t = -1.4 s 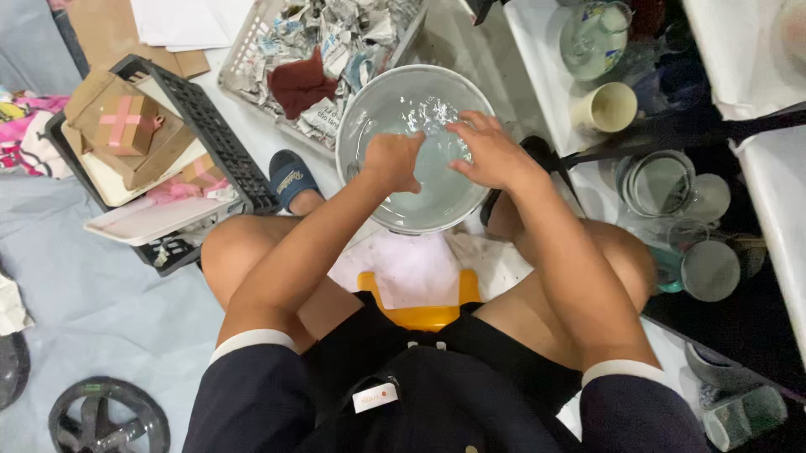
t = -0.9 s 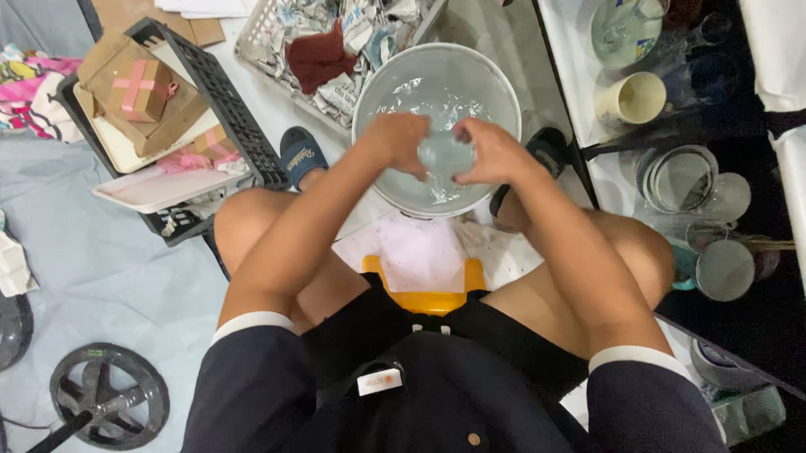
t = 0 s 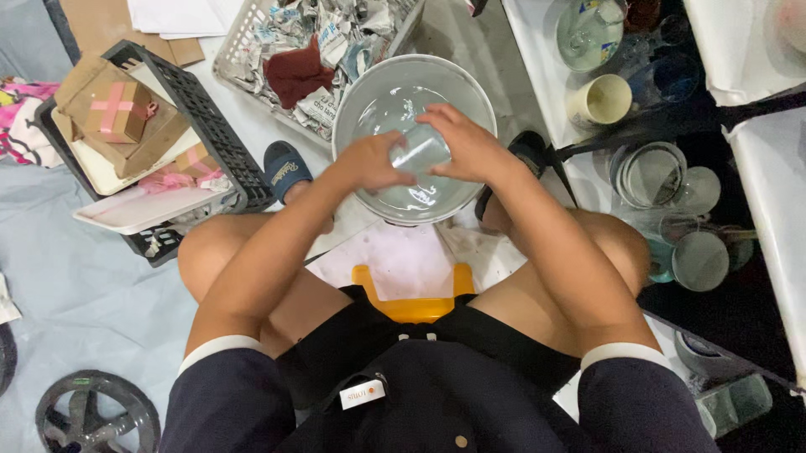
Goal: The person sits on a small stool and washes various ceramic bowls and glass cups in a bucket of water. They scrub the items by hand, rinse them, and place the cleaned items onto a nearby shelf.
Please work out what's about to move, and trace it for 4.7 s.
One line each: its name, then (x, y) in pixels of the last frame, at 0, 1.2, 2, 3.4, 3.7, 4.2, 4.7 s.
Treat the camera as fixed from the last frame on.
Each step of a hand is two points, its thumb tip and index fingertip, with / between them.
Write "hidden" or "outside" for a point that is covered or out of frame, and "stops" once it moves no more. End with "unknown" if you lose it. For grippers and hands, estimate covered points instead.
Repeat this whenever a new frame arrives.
tall clear glass: (419, 150) (506, 120) outside outside outside outside hidden
tall clear glass: hidden hidden hidden outside outside outside (616, 282)
left hand: (411, 186)/(401, 147) (488, 183)/(481, 94) (534, 187)/(575, 132) (744, 338)/(799, 308) (795, 383)/outside (751, 356)/(761, 333) (607, 234)/(642, 269)
right hand: (435, 173)/(422, 122) (475, 144)/(521, 72) outside outside outside outside (606, 304)/(610, 303)

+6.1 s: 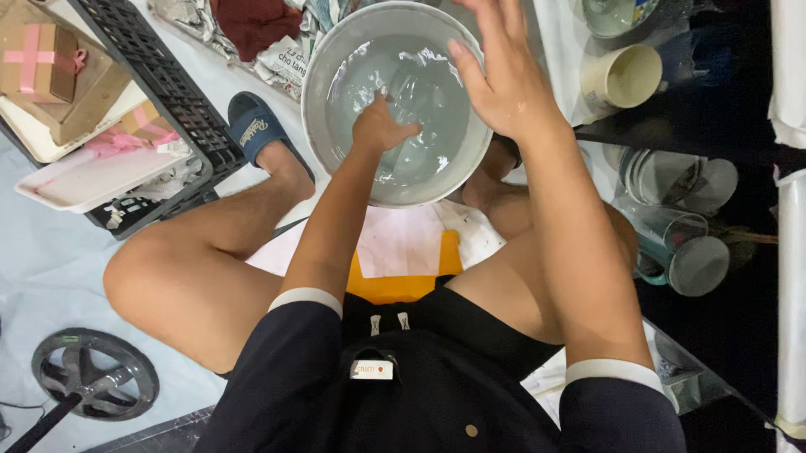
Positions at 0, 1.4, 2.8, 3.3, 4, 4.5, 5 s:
tall clear glass: (405, 116) (411, 114) (393, 120) (380, 87) (394, 124) (394, 118) (390, 130)
left hand: (419, 133)/(385, 98) (424, 146)/(392, 85) (410, 143)/(378, 88) (410, 124)/(363, 86) (377, 86)/(389, 91) (368, 78)/(394, 81) (418, 112)/(399, 106)
right hand: (456, 50)/(463, 4) (436, 81)/(428, 70) (392, 113)/(385, 101) (433, 91)/(427, 53) (410, 93)/(405, 53) (415, 88)/(412, 43) (423, 85)/(419, 40)

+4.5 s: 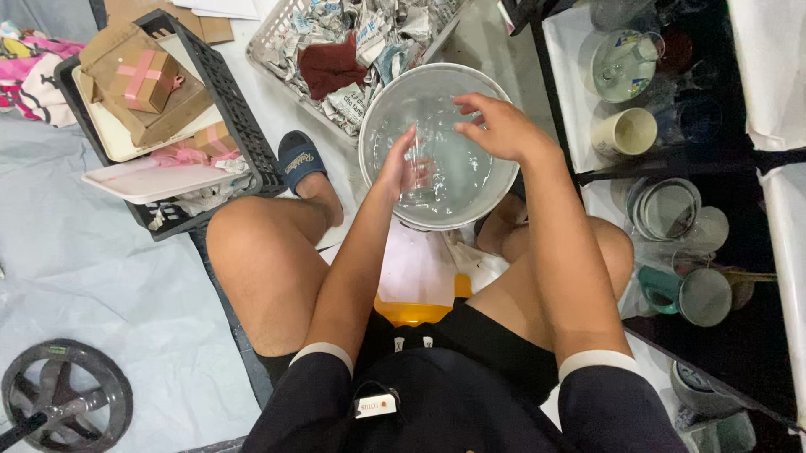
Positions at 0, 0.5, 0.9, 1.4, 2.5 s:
tall clear glass: (422, 166) (416, 177) (427, 173) (438, 140) (440, 164)
left hand: (408, 132)/(422, 141) (442, 164)/(422, 162) (445, 180)/(417, 164) (447, 167)/(421, 131) (445, 178)/(437, 135)
right hand: (459, 130)/(457, 101) (466, 128)/(464, 99) (482, 117)/(481, 89) (487, 127)/(483, 100) (432, 173)/(430, 166)

